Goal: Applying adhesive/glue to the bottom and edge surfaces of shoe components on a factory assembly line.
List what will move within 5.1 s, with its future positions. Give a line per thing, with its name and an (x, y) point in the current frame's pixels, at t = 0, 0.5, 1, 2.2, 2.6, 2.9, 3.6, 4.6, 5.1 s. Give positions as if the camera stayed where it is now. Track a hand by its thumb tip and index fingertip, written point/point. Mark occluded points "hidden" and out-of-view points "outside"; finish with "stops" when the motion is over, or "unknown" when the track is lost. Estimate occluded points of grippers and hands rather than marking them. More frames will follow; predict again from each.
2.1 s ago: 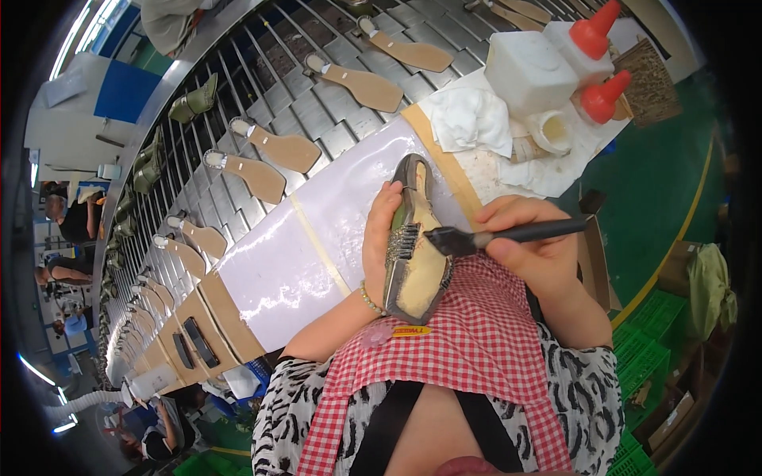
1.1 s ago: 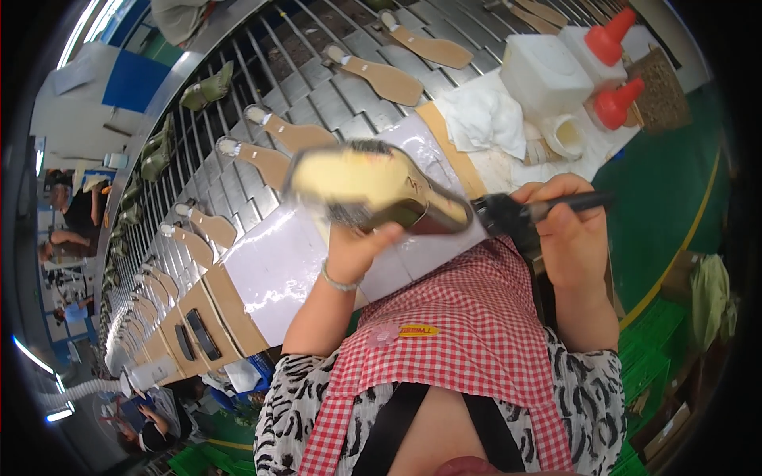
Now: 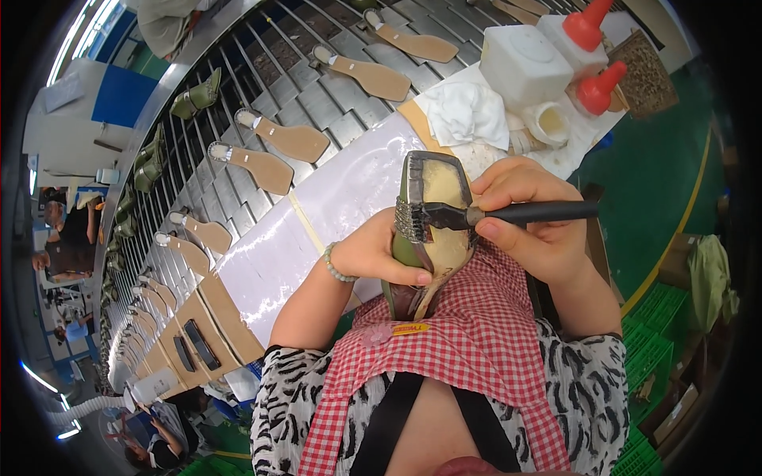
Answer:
black glue brush: (506, 214) (591, 155) (575, 120) (506, 235) (492, 258) (488, 278) (528, 203) (474, 224) (473, 217)
green and silver shoe: (431, 231) (423, 229) (366, 217) (416, 220) (418, 227) (420, 229) (341, 206) (389, 263) (386, 265)
left hand: (426, 281)/(447, 230) (416, 271)/(430, 222) (349, 225)/(368, 192) (397, 187)/(420, 181) (402, 197)/(420, 188) (402, 195)/(424, 194) (355, 226)/(330, 182) (420, 277)/(377, 231) (417, 276)/(370, 234)
right hand: (481, 225)/(491, 207) (576, 162)/(578, 145) (572, 126)/(577, 120) (495, 249)/(494, 227) (472, 269)/(476, 252) (470, 295)/(473, 277) (518, 215)/(520, 190) (453, 231)/(459, 219) (453, 225)/(457, 212)

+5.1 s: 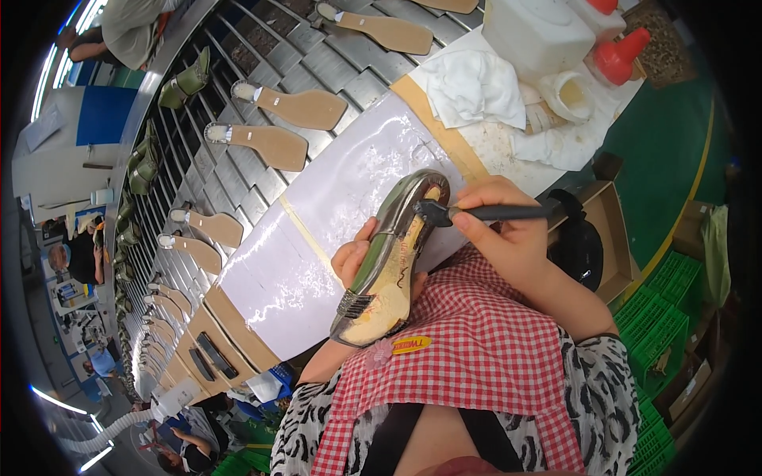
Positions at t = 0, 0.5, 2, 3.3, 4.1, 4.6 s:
black glue brush: (482, 213) (523, 205) (495, 118) (628, 128) (629, 201) (474, 322)
green and silver shoe: (391, 259) (332, 207) outside stops
green and silver shoe: (185, 82) (185, 82) (199, 89) (288, 200) (405, 234) (408, 239)
left hand: (424, 270)/(369, 234) (310, 233)/(307, 190) (186, 112)/(172, 97) (331, 228)/(287, 189) (403, 243)/(359, 213) (399, 247)/(367, 220)
right hand: (460, 223)/(464, 208) (500, 219)/(504, 197) (490, 131)/(500, 111) (632, 127)/(626, 119) (648, 205)/(632, 187) (447, 322)/(452, 307)

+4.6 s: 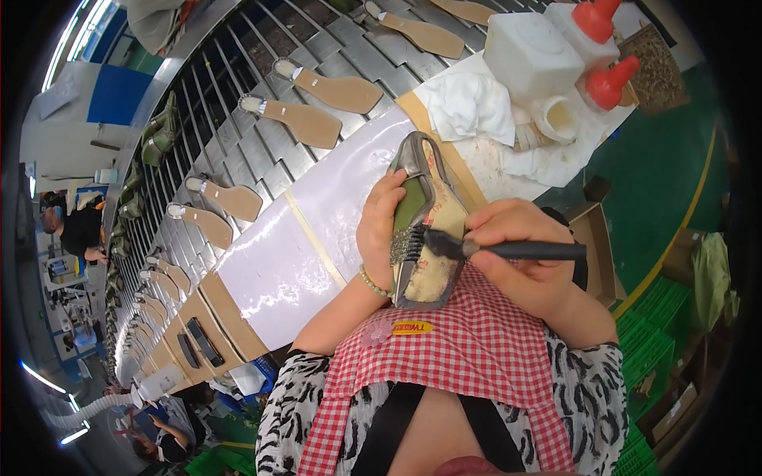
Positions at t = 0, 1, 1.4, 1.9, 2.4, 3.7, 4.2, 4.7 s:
black glue brush: (502, 249) (497, 197) (482, 258) (530, 248) (581, 120) (478, 258) (467, 292) (517, 236)
green and silver shoe: (425, 223) (394, 222) (415, 231) (416, 234) (350, 224) (409, 227) (413, 235) (343, 206)
left hand: (423, 218)/(400, 189) (376, 278)/(415, 196) (393, 301)/(433, 227) (393, 298)/(432, 225) (298, 236)/(371, 183) (372, 205)/(428, 196) (375, 213)/(426, 199) (339, 240)/(352, 171)
right hand: (479, 253)/(485, 234) (507, 198)/(499, 176) (457, 275)/(462, 254) (514, 259)/(523, 231) (575, 127)/(582, 117) (462, 275)/(460, 255) (445, 305)/(451, 290) (506, 253)/(510, 224)

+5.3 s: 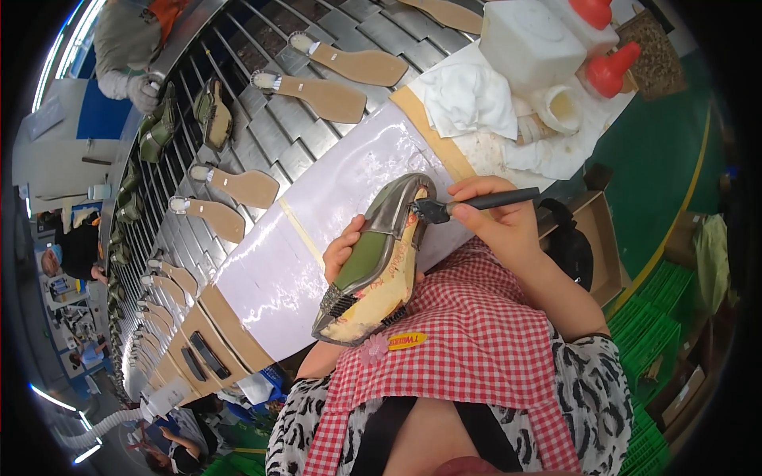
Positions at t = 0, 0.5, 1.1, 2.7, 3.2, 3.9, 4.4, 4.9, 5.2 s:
black glue brush: (476, 203) (473, 230) (471, 224) (561, 143) (617, 131) (599, 130) (588, 127) (529, 268) (469, 298)
green and silver shoe: (375, 262) (380, 264) (369, 260) outside stops
green and silver shoe: (213, 113) (213, 113) (213, 113) (173, 115) (273, 229) (283, 219) (321, 292) (381, 282) (382, 285)
left hand: (424, 299)/(391, 231) (428, 302)/(392, 227) (411, 286)/(350, 224) (154, 126)/(150, 119) (222, 161)/(238, 161) (300, 230)/(282, 193) (373, 288)/(301, 214) (420, 265)/(353, 225) (418, 274)/(356, 233)
right hand: (459, 211)/(461, 196) (453, 239)/(456, 227) (456, 241)/(455, 224) (548, 147)/(554, 132) (606, 138)/(613, 127) (590, 140)/(595, 128) (608, 127)/(598, 134) (515, 280)/(517, 253) (438, 312)/(441, 294)

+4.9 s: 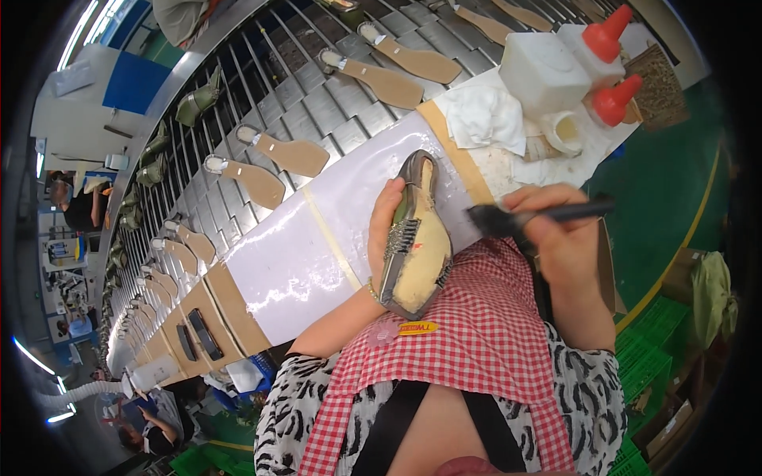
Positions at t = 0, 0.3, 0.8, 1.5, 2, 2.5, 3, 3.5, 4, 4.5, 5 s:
black glue brush: (538, 215) (493, 240) (493, 256) (497, 190) (487, 253) (506, 249) (592, 137) (601, 148) (601, 141) (487, 260) (478, 292)
green and silver shoe: (414, 236) (415, 236) (418, 238) (398, 230) (413, 244) (424, 247) (363, 220) (357, 223) (376, 224) (409, 232) (412, 239)
left hand: (441, 236)/(393, 188) (440, 243)/(395, 195) (439, 240)/(400, 197) (402, 267)/(415, 207) (417, 282)/(432, 228) (423, 289)/(443, 233) (329, 217)/(367, 193) (320, 221)/(358, 202) (331, 196)/(381, 195) (386, 201)/(416, 193) (398, 213)/(418, 201)
right hand: (528, 225)/(529, 204) (466, 252)/(471, 234) (467, 260)/(474, 243) (492, 195)/(489, 175) (462, 258)/(468, 244) (482, 266)/(483, 248) (585, 141)/(592, 134) (601, 146)/(600, 139) (619, 156)/(611, 152) (469, 275)/(470, 255) (457, 305)/(462, 290)

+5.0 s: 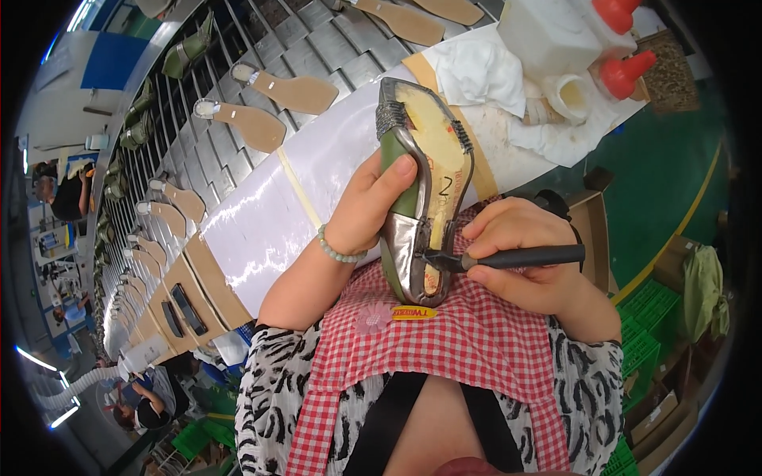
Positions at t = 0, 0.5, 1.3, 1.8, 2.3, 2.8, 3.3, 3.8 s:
black glue brush: (502, 258) (498, 263) (501, 177) (491, 190) (477, 187) (548, 160) (478, 168) (552, 167)
green and silver shoe: (424, 190) (420, 190) (384, 219) (390, 221) (381, 215) (359, 163) (369, 166) (342, 154)
left hand: (408, 159)/(429, 149) (404, 156)/(426, 148) (422, 235)/(366, 186) (428, 240)/(370, 195) (417, 233)/(364, 189) (331, 141)/(343, 115) (369, 158)/(361, 129) (312, 129)/(335, 105)
right hand: (476, 272)/(485, 254) (473, 272)/(481, 257) (479, 181)/(484, 165) (466, 193)/(474, 180) (456, 192)/(459, 178) (534, 168)/(543, 143) (435, 222)/(445, 158) (531, 186)/(528, 130)

